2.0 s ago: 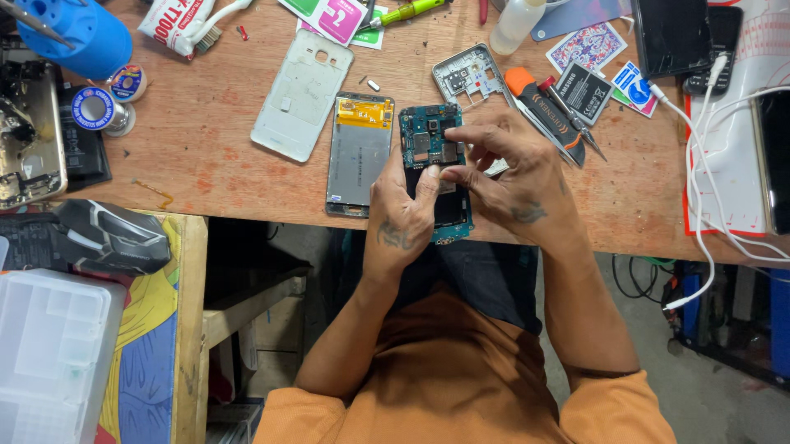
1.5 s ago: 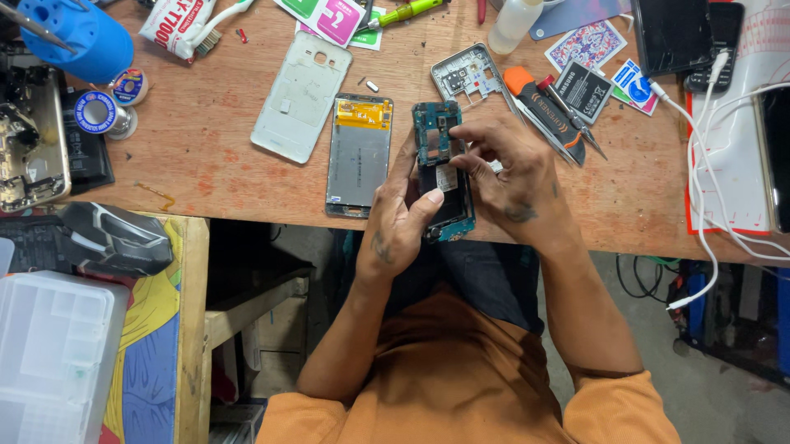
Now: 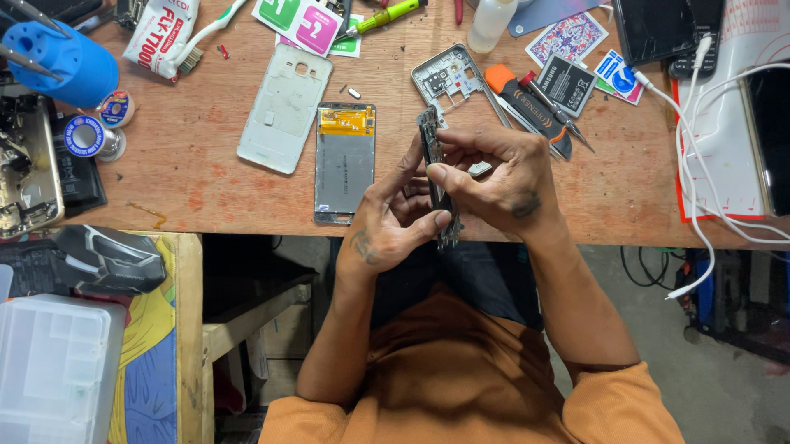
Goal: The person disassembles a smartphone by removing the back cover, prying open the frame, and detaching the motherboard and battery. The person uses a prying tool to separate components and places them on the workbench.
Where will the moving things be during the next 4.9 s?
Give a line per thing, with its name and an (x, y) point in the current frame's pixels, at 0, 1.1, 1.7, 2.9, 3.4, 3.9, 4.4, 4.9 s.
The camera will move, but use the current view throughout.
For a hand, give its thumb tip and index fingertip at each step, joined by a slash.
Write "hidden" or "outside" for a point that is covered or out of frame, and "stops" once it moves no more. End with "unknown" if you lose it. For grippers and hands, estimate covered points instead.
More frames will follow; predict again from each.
teal phone motherboard: (431, 142) (423, 139) (417, 141) (398, 150) (398, 151) (406, 158) (400, 152) (402, 153)
black phone chassis with white label: (439, 183) (430, 180) (423, 186) (408, 190) (408, 193) (414, 200) (411, 193) (413, 193)
left hand: (446, 217)/(419, 131) (427, 213)/(435, 157) (405, 200)/(429, 156) (400, 189)/(368, 113) (403, 185)/(373, 117) (405, 197)/(382, 116) (403, 187)/(386, 117) (408, 186)/(389, 116)
right hand: (440, 168)/(442, 132) (424, 177)/(447, 134) (425, 198)/(440, 141) (457, 249)/(453, 227) (440, 230)/(441, 200) (424, 191)/(425, 155) (429, 177)/(415, 144) (427, 179)/(421, 149)

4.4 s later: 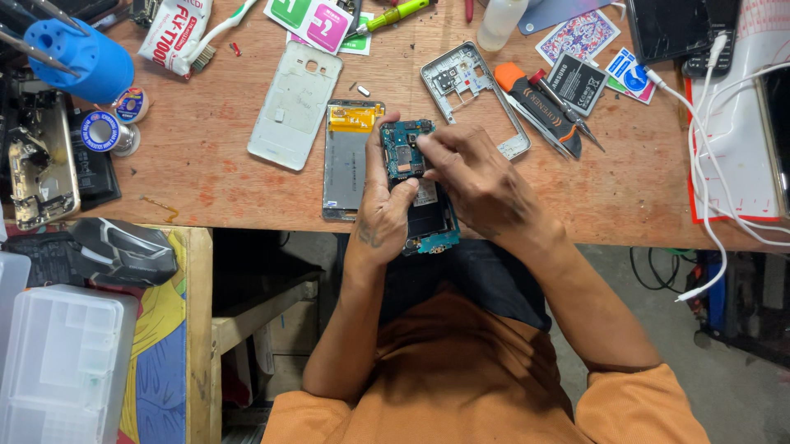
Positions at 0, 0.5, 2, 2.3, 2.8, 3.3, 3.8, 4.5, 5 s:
teal phone motherboard: (407, 149) (410, 150) (410, 151) (410, 151) (418, 153) (421, 156) (422, 155) (419, 152) (442, 138)
left hand: (410, 184)/(395, 114) (415, 183)/(397, 113) (416, 178)/(397, 116) (413, 183)/(396, 117) (420, 177)/(396, 117) (419, 193)/(400, 119) (415, 191)/(395, 118) (421, 170)/(388, 122) (413, 167)/(380, 118)
right hand: (437, 174)/(423, 140) (434, 176)/(428, 145) (437, 176)/(431, 149) (434, 177)/(432, 147) (434, 170)/(442, 138) (432, 143)/(434, 132) (432, 143)/(441, 130) (440, 188)/(447, 152) (474, 152)/(477, 133)

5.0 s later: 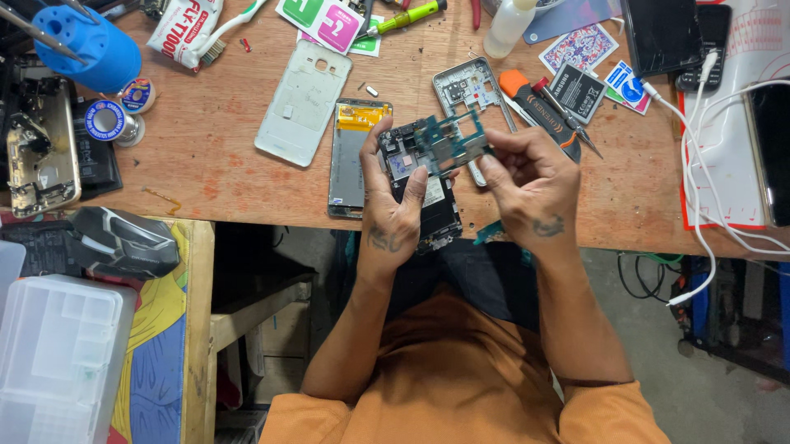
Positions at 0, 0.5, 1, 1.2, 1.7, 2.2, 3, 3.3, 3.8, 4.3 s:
teal phone motherboard: (452, 142) (460, 137) (482, 113) (475, 121) (473, 116) (473, 117) (448, 118) (450, 124) (446, 122) (442, 125)
black phone chassis with white label: (422, 189) (422, 185) (425, 182) (376, 149) (291, 99) (281, 94) stops
silver phone midframe: (476, 116) (476, 116) (489, 93) stops
left hand: (423, 170)/(391, 120) (421, 185)/(372, 113) (429, 177)/(379, 101) (381, 142)/(323, 70) (299, 90)/(266, 40) (331, 98)/(307, 64) (428, 123)/(428, 141) (430, 126)/(423, 139) (438, 146)/(414, 88) (435, 150)/(417, 97)
right hand: (483, 157)/(487, 138) (465, 162)/(459, 148) (485, 144)/(487, 126) (479, 149)/(481, 130) (472, 148)/(470, 137) (460, 162)/(447, 148) (467, 152)/(474, 102) (459, 155)/(470, 86) (459, 148)/(473, 99) (462, 152)/(472, 125)

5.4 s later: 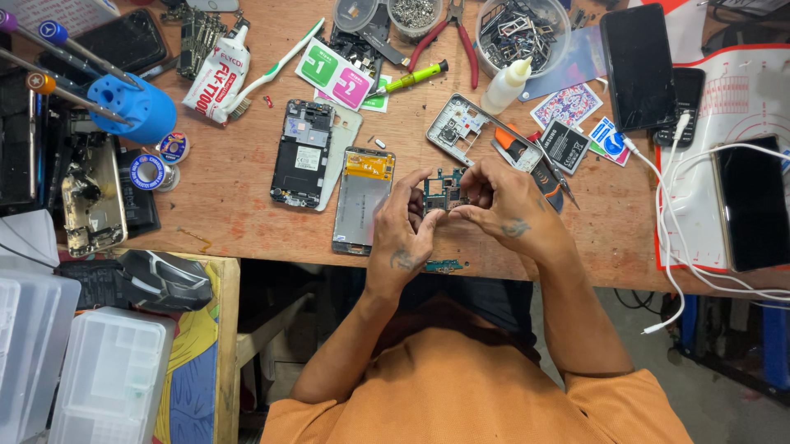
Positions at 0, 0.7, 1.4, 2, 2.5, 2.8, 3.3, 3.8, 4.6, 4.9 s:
teal phone motherboard: (444, 192) (443, 193) (442, 196) (433, 190) (426, 182) (424, 182) (429, 182) (434, 181) (440, 184) (438, 187)
left hand: (443, 213)/(430, 168) (441, 214)/(430, 170) (438, 214)/(429, 169) (434, 211)/(416, 168) (429, 205)/(404, 165) (427, 204)/(402, 165) (434, 204)/(407, 162) (430, 205)/(412, 162) (440, 198)/(449, 167) (421, 199)/(459, 191)
right hand: (449, 217)/(465, 189) (453, 190)/(462, 180) (455, 189)/(461, 179) (445, 186)/(453, 176) (380, 66)/(386, 55) (379, 73)/(382, 64) (457, 176)/(463, 161) (454, 197)/(464, 176) (457, 184)/(454, 167) (444, 179)/(445, 166)

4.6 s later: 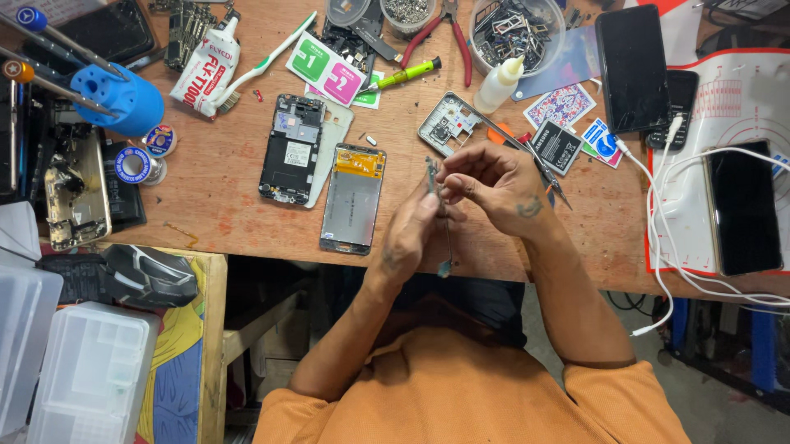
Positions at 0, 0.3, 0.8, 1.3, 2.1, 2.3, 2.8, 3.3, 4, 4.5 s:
teal phone motherboard: (433, 181) (431, 185) (438, 187) (440, 185) (413, 186) (408, 184) (412, 182) (441, 179) stops
left hand: (432, 195)/(442, 164) (414, 197)/(452, 189) (432, 198)/(457, 174) (442, 201)/(444, 163) (403, 198)/(419, 162) (398, 197)/(415, 163) (407, 196)/(415, 159) (458, 201)/(419, 158) (441, 196)/(421, 152) (435, 194)/(423, 155)
right hand: (450, 181)/(447, 165) (437, 177)/(438, 163) (440, 176)/(441, 163) (443, 173)/(444, 163) (401, 89)/(410, 92) (379, 62)/(388, 66) (427, 106)/(432, 109) (467, 183)/(467, 168) (460, 179)/(462, 171) (455, 181)/(464, 170)

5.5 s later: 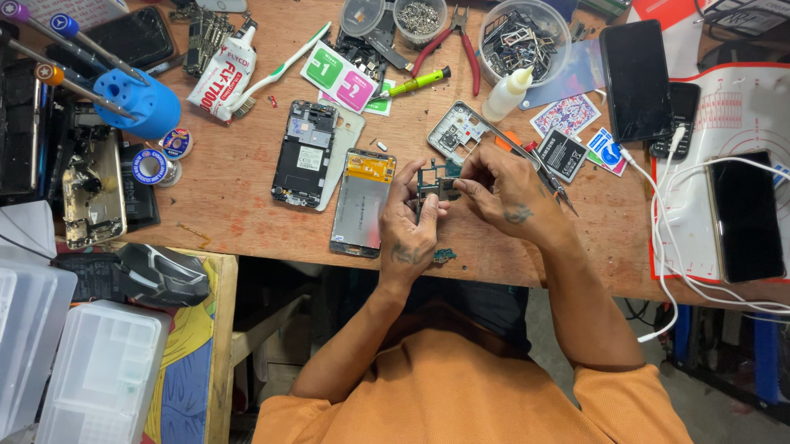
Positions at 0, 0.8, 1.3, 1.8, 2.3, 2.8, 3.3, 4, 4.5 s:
small metal shield plate: (448, 186) (471, 193) (471, 193) (471, 193) hidden hidden hidden hidden hidden
left hand: (435, 196)/(423, 158) (428, 193)/(409, 159) (437, 197)/(419, 161) (434, 196)/(420, 186) (411, 192)/(417, 160) (432, 195)/(424, 168) stops
right hand: (459, 185)/(469, 175) (479, 182)/(476, 168) (488, 387)/(468, 372) (496, 186)/(498, 159) (471, 211)/(473, 176) (466, 203)/(469, 182) (463, 201)/(468, 191) stops

